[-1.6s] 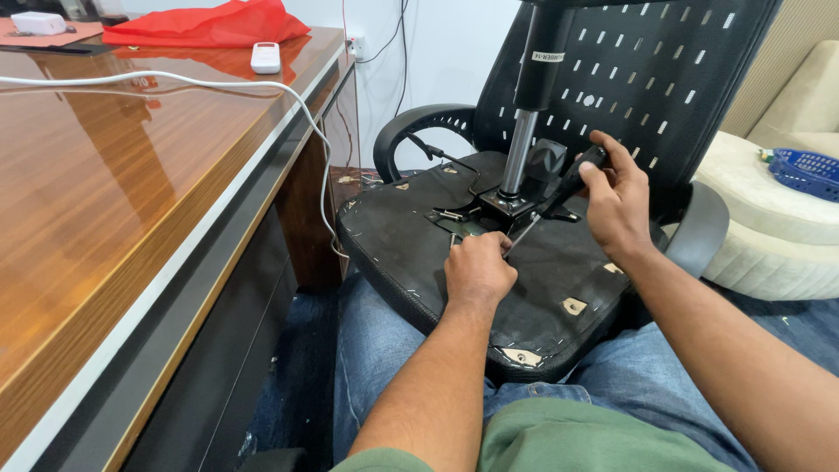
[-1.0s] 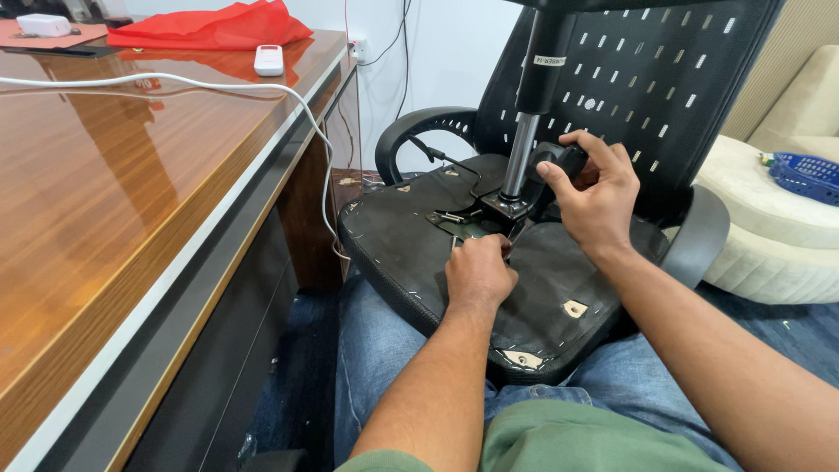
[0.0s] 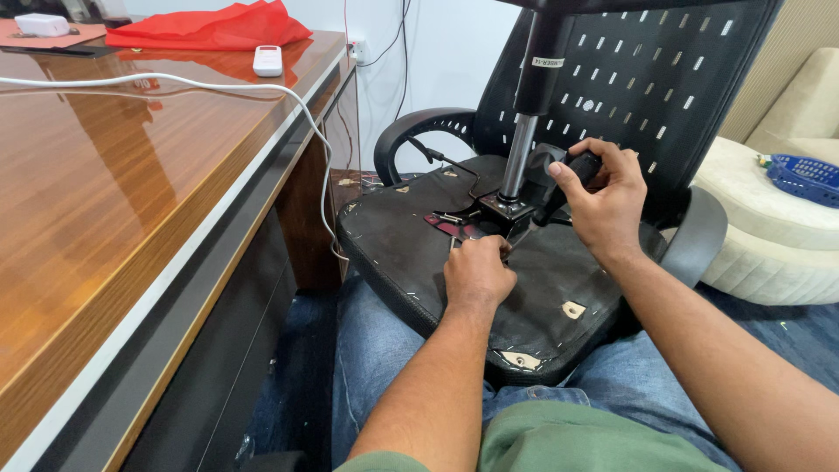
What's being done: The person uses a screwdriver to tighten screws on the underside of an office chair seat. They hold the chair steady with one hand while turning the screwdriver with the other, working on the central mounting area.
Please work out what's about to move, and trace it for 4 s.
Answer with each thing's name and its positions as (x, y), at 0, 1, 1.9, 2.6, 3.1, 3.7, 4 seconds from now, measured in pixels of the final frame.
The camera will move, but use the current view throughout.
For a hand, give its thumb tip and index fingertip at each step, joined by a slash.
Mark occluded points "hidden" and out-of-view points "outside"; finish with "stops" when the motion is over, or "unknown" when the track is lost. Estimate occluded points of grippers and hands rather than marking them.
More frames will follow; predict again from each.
right hand: (550, 168)/(573, 155) (555, 171)/(575, 150) (555, 173)/(561, 144) (579, 160)/(565, 137) (565, 164)/(568, 154) (586, 164)/(581, 137) (568, 167)/(575, 156)

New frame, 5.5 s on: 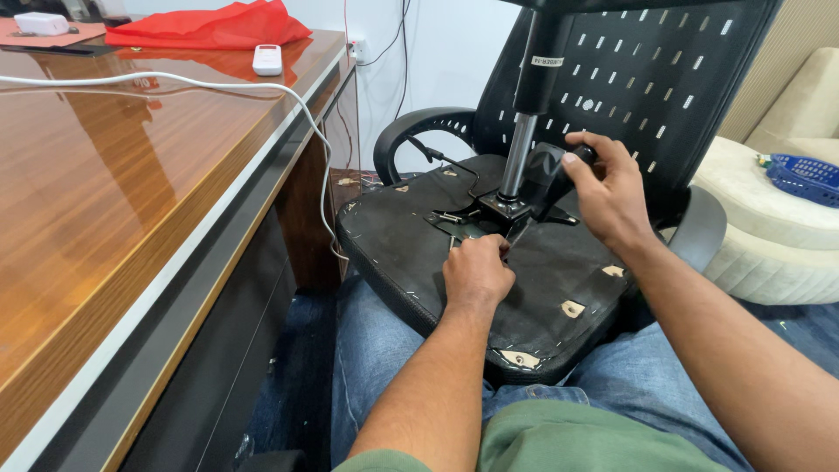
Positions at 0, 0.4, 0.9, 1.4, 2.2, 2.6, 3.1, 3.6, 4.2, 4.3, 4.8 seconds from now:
right hand: (568, 160)/(569, 141) (566, 164)/(564, 133) (549, 164)/(559, 144) (571, 165)/(562, 131) (562, 164)/(566, 145) (558, 165)/(569, 148) (582, 155)/(578, 145) (565, 161)/(563, 143) (572, 167)/(575, 127) (569, 169)/(570, 132) (559, 167)/(571, 150)

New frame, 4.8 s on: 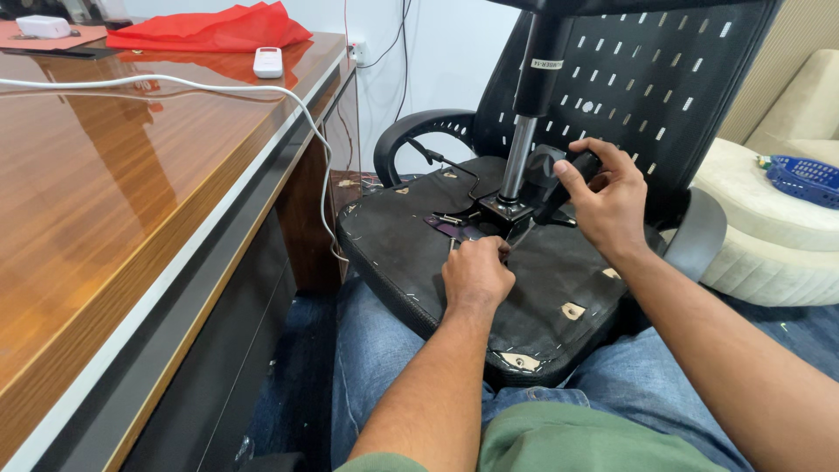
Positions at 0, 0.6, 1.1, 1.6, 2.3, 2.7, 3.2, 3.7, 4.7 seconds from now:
black-handled screwdriver: (553, 201) (545, 196) (546, 197) (547, 196) (547, 196) (554, 200) (550, 196) (553, 200) (580, 202)
right hand: (559, 169)/(572, 152) (557, 170)/(557, 138) (567, 155)/(558, 134) (560, 162)/(558, 138) (579, 158)/(564, 135) (559, 158)/(570, 151) (572, 168)/(571, 129) (570, 165)/(577, 150) (611, 162)/(622, 143)

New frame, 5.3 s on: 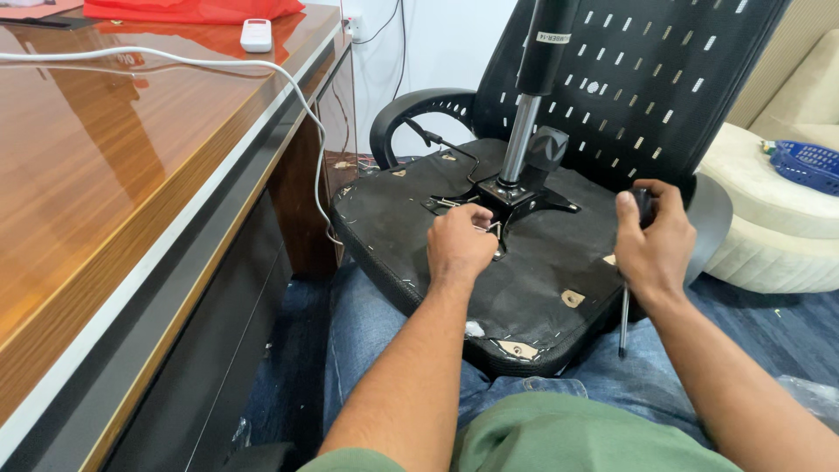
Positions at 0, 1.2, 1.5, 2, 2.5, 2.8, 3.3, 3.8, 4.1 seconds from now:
black-handled screwdriver: (633, 256) (700, 210) (711, 199) (746, 182) (765, 178) (758, 176) (750, 201) (733, 246) (738, 251)
black office chair: (522, 201) (533, 179) (538, 177) (558, 176) (567, 173) (562, 170) (573, 170) (553, 208) (553, 216)
left hand: (481, 234)/(487, 216) (437, 187)/(430, 170) (440, 187)/(435, 170) (441, 190)/(435, 169) (416, 166)/(406, 174) (393, 152)/(357, 158) (409, 159)/(373, 161) (407, 191)/(367, 203) (407, 207)/(364, 211)
right hand: (625, 195)/(642, 186) (701, 171)/(710, 161) (708, 152)/(719, 150) (743, 129)/(753, 119) (764, 120)/(773, 106) (760, 123)/(771, 107) (732, 147)/(745, 149) (693, 195)/(695, 197) (700, 208)/(700, 213)

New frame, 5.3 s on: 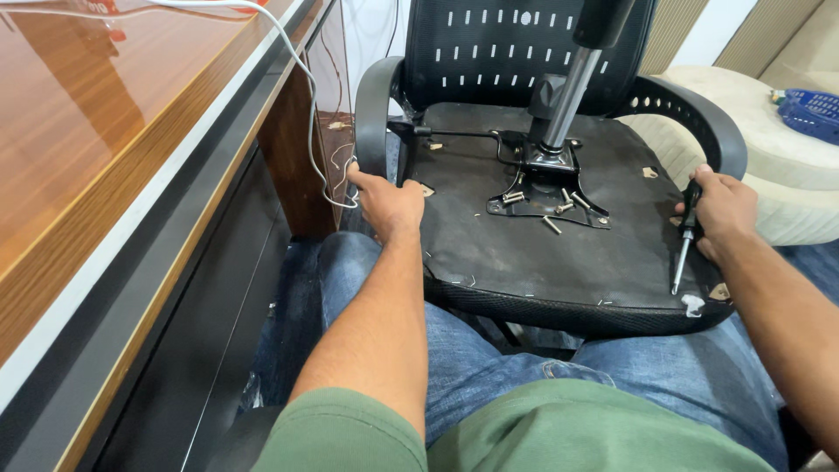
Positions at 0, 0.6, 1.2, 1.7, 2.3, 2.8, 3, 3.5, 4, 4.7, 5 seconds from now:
black-handled screwdriver: (687, 229) (681, 229) (686, 235) (684, 237) (682, 237) (684, 237) (677, 234) (640, 236) (619, 235) (615, 244) (614, 244)
left hand: (411, 189)/(351, 167) (442, 190)/(398, 155) (546, 196)/(522, 185) (547, 208)/(540, 198) (564, 209)/(576, 203) (540, 184)/(541, 178) (508, 181)/(501, 181) (499, 189)/(492, 190) stops
right hand: (700, 168)/(686, 178) (689, 169)/(681, 178) (698, 178)/(696, 186) (696, 178)/(691, 187) (694, 178)/(691, 186) (698, 180)/(697, 185) (690, 178)/(686, 182) (629, 176)/(625, 173) (599, 174)/(594, 170) (588, 186)/(582, 182) (587, 187)/(580, 183)

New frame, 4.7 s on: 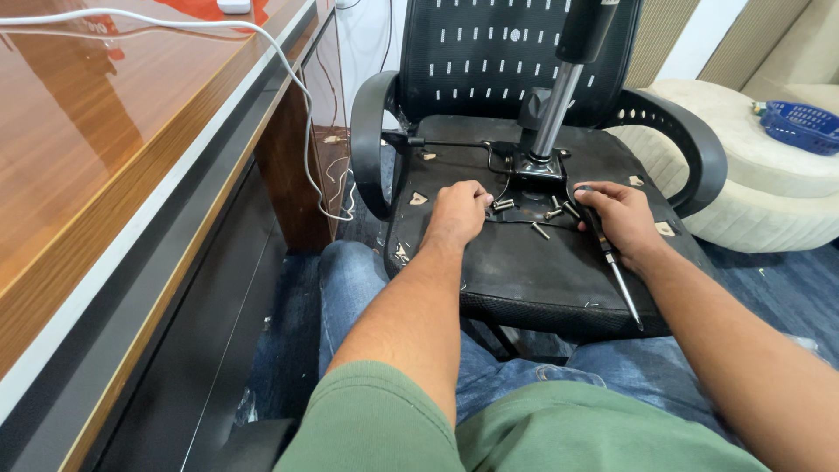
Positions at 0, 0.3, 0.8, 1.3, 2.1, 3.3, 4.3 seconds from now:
black-handled screwdriver: (607, 252) (606, 251) (607, 253) (620, 244) stops
left hand: (490, 196)/(484, 200) (490, 197)/(484, 201) (493, 199)/(488, 200) (484, 193)/(482, 194) (494, 219)/(485, 199) (488, 207)/(493, 199) (484, 210)/(490, 204)
right hand: (579, 195)/(573, 191) (578, 196)/(572, 192) (579, 197)/(573, 193) (626, 182)/(607, 173) (636, 179)/(619, 171) stops

